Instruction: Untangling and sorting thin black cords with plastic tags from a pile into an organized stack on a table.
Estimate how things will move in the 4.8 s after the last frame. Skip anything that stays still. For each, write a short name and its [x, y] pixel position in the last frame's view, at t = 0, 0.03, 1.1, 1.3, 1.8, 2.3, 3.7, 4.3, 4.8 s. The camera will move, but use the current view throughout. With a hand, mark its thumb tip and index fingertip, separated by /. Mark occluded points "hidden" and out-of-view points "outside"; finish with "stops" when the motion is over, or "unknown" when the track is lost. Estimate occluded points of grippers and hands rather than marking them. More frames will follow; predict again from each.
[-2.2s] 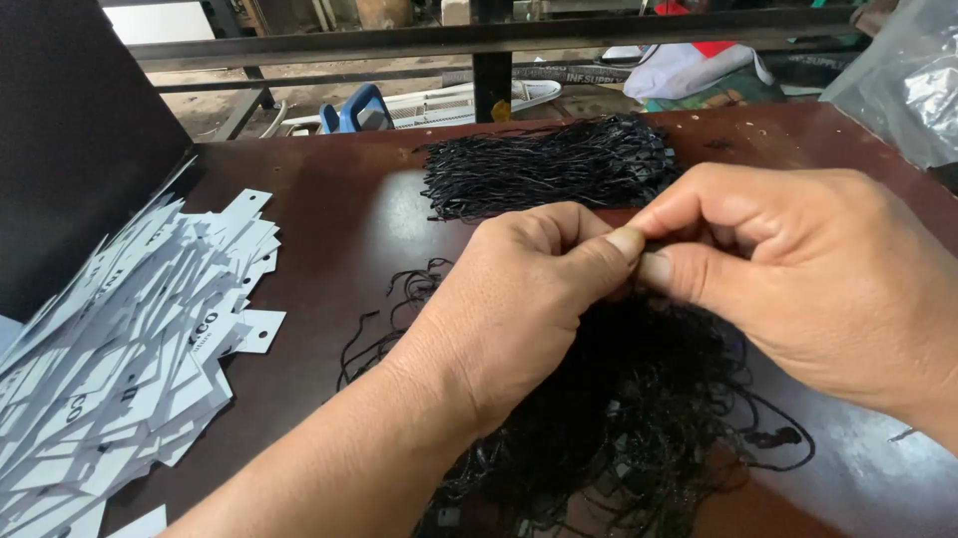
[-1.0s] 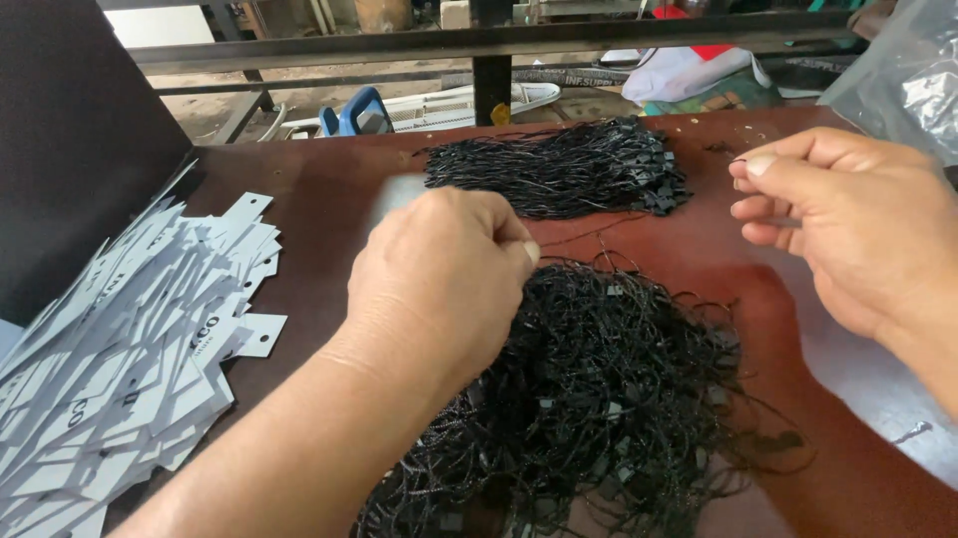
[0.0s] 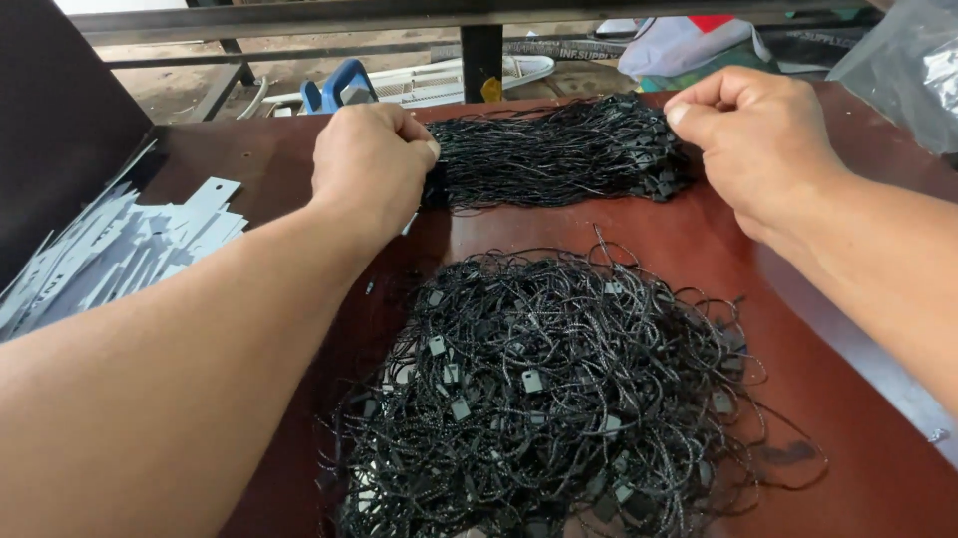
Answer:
tangled pile of black cords: [539, 396] [539, 396] [539, 396] [539, 396] [539, 396] [539, 396] [566, 409] [572, 412] [577, 411]
left hand: [422, 149]/[431, 163] [422, 152]/[433, 164] [407, 145]/[429, 152] [534, 240]/[545, 253] [476, 244]/[499, 223] [458, 265]/[481, 270] [574, 275]/[587, 280] [586, 295]/[585, 222] [584, 305]/[597, 239]
right hand: [674, 116]/[672, 118] [674, 117]/[671, 118] [710, 223]/[684, 211] [688, 308]/[666, 283] [687, 311]/[676, 307] [702, 304]/[693, 308] [640, 272]/[622, 262] [605, 304]/[596, 288] [623, 315]/[608, 296]

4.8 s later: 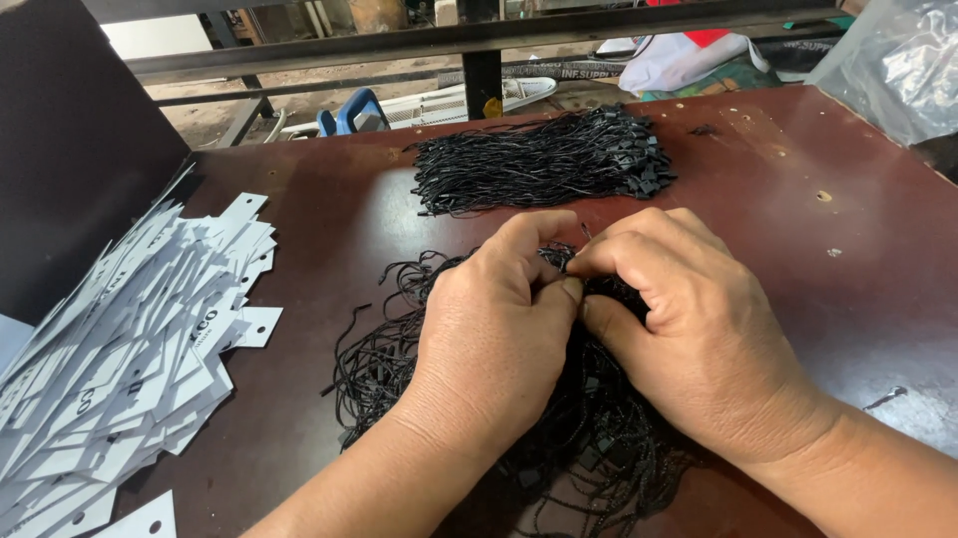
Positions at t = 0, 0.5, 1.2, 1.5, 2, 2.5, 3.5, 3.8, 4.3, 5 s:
tangled pile of black cords: [569, 389] [578, 393] [564, 401] [551, 398] [557, 384] [531, 370] stops
black cord with plastic tag: [576, 276] [595, 262] [690, 161] [688, 170] [664, 164] [601, 203] [549, 139] [542, 137] [543, 141] hidden
left hand: [565, 284]/[577, 229] [619, 302]/[604, 238] [617, 245]/[613, 281] [599, 240]/[610, 257] [653, 98]/[638, 154] [467, 222]/[480, 248] [435, 152]/[437, 169] [429, 156]/[427, 168] [433, 161]/[433, 170] [563, 254]/[540, 266]
right hand: [599, 291]/[585, 275] [587, 221]/[585, 213] [771, 14]/[794, 4] [757, 81]/[768, 69] [694, 202]/[700, 207] [739, 187]/[734, 193] [664, 123]/[668, 124] [645, 114]/[649, 116] [649, 126]/[645, 123] [705, 283]/[686, 274]

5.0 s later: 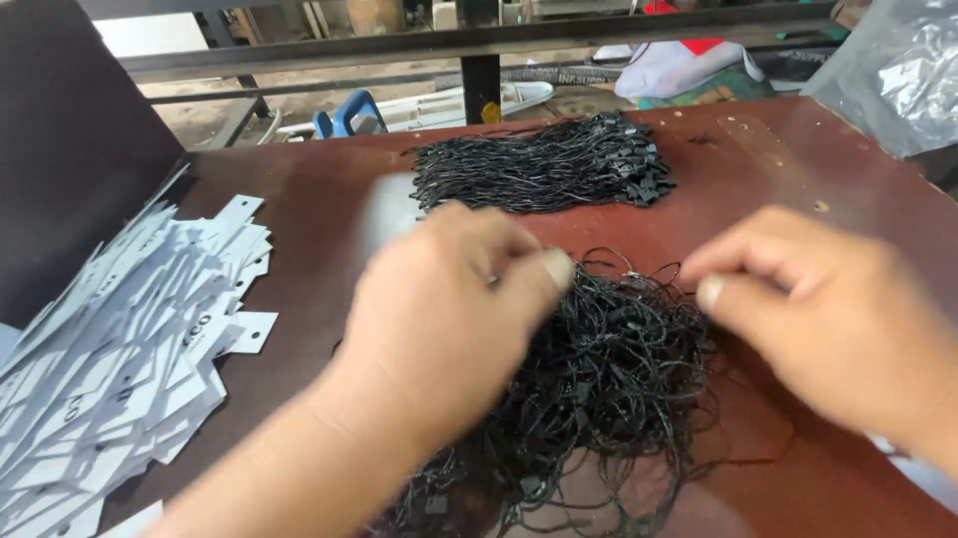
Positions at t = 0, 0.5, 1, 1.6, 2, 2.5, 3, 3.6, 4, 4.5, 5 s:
tangled pile of black cords: [554, 386] [545, 388] [546, 383] [524, 383] stops
black cord with plastic tag: hidden [705, 308] [707, 303] [665, 211] [641, 222] [591, 238] [555, 186] [542, 142] [538, 143] hidden hidden
left hand: [561, 262]/[538, 273] [548, 320]/[527, 312] [550, 319]/[528, 312] [705, 234]/[692, 254] [572, 206]/[586, 225] [478, 244]/[477, 259] [428, 189]/[420, 220] [428, 160]/[432, 170] [426, 162]/[428, 172] [442, 204]/[466, 204] [490, 216]/[460, 238]
right hand: [704, 291]/[685, 282] [750, 294]/[739, 293] [744, 299]/[731, 283] [677, 122]/[680, 95] [709, 224]/[700, 224] [728, 236]/[707, 243] [690, 176]/[686, 181] [649, 119]/[647, 122] [642, 123]/[638, 128] [669, 215]/[656, 206] [685, 222]/[667, 228]

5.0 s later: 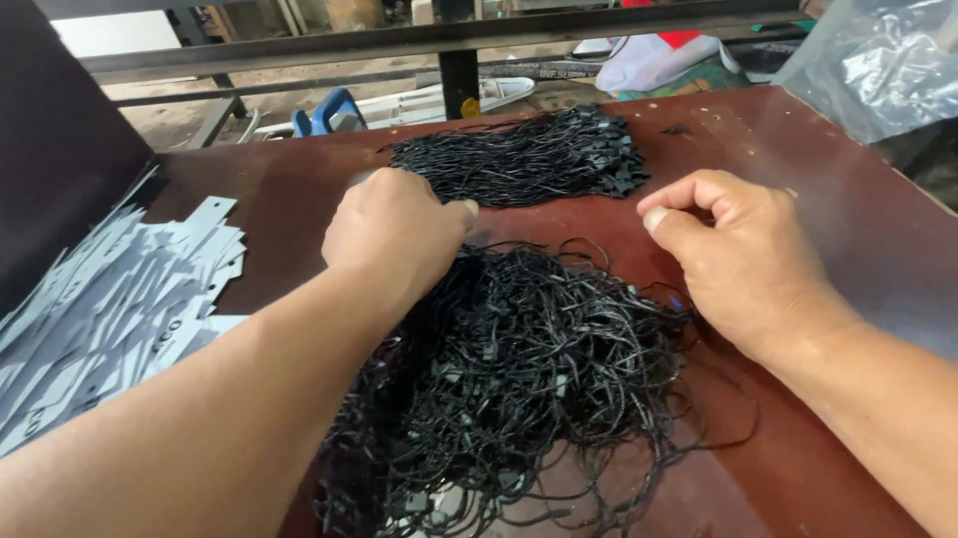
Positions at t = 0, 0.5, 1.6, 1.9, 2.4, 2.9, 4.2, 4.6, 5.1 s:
tangled pile of black cords: [506, 381] [506, 381] [506, 381] [506, 381] [506, 381] [528, 375] [542, 359] [512, 363] [516, 348]
left hand: [465, 213]/[436, 236] [431, 232]/[447, 244] [395, 238]/[407, 237] [411, 154]/[382, 160] [347, 161]/[370, 164] [524, 321]/[504, 305] [552, 357]/[544, 295] [503, 261]/[452, 312] [483, 285]/[483, 254]
right hand: [659, 214]/[642, 221] [661, 210]/[643, 217] [670, 210]/[654, 219] [668, 211]/[651, 222] [663, 207]/[648, 216] [638, 226]/[623, 223] [678, 261]/[659, 243] [626, 338]/[613, 284] [664, 284]/[654, 286]

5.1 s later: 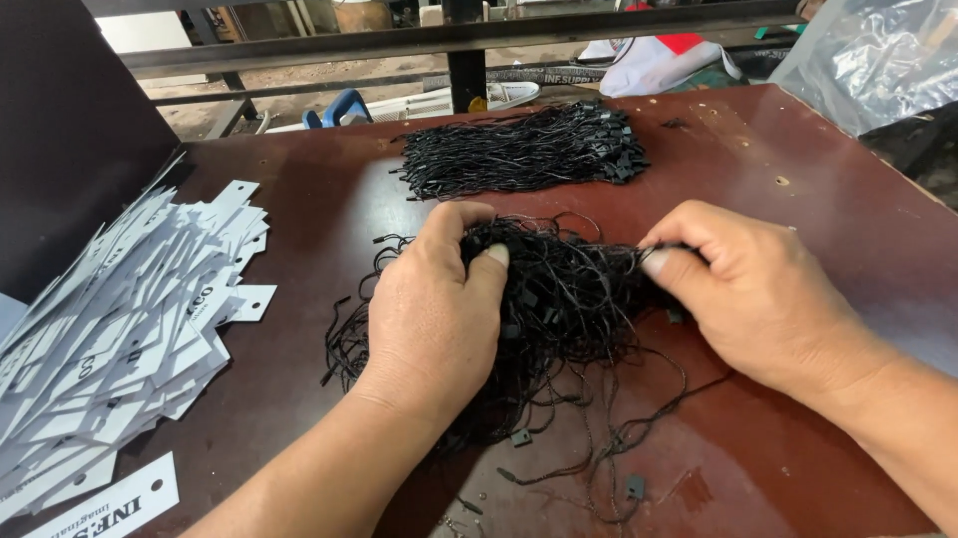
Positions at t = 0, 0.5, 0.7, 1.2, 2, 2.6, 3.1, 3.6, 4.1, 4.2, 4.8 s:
tangled pile of black cords: [521, 317] [512, 310] [502, 313] [514, 322] [511, 317] [516, 319] [517, 334] [542, 328] [555, 332] [565, 329] [584, 320]
black cord with plastic tag: hidden hidden hidden hidden hidden hidden hidden [575, 249] [576, 263] [590, 252] [604, 205]
left hand: [492, 253]/[491, 228] [457, 196]/[463, 227] [468, 167]/[472, 175] [490, 171]/[502, 191] [473, 231]/[477, 228] [458, 199]/[463, 206] [525, 224]/[489, 241] [523, 242]/[507, 258] [536, 247]/[488, 214] [523, 231]/[470, 164] [539, 250]/[523, 273]
right hand: [658, 258]/[650, 261] [705, 207]/[685, 218] [709, 199]/[680, 182] [524, 246]/[521, 242] [651, 234]/[637, 244] [617, 225]/[597, 213] [523, 265]/[545, 249] [591, 251]/[587, 251] [592, 271]/[581, 255] [608, 261]/[598, 249] [654, 175]/[652, 185]

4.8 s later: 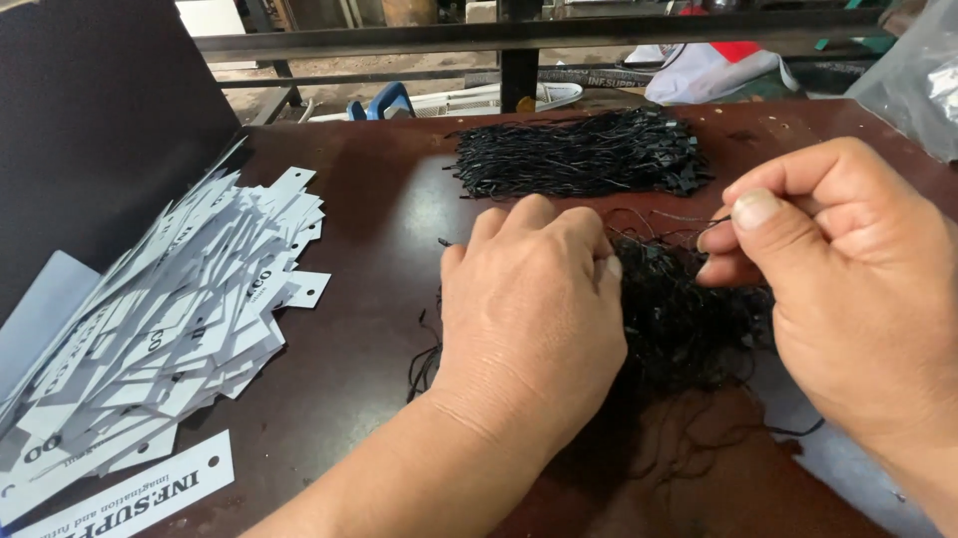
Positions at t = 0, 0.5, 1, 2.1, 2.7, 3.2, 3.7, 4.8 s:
tangled pile of black cords: [644, 336] [661, 346] [639, 354] [595, 343] [618, 351] [636, 372] [651, 348] [621, 344]
black cord with plastic tag: [681, 220] [691, 255] hidden hidden hidden hidden hidden hidden
black cord with plastic tag: hidden hidden hidden hidden hidden [686, 274] [736, 241] [696, 239]
left hand: [606, 261]/[586, 283] [671, 257]/[652, 285] [629, 267]/[611, 294] [523, 227]/[553, 246] [607, 234]/[592, 238] [700, 275]/[649, 299] [663, 283]/[618, 295] [601, 219]/[585, 235]
right hand: [742, 191]/[738, 202] [719, 253]/[693, 237] [682, 304]/[669, 271] [736, 271]/[717, 254] [714, 277]/[698, 257] [699, 299]/[698, 284] [784, 235]/[766, 241] [739, 243]/[728, 262]

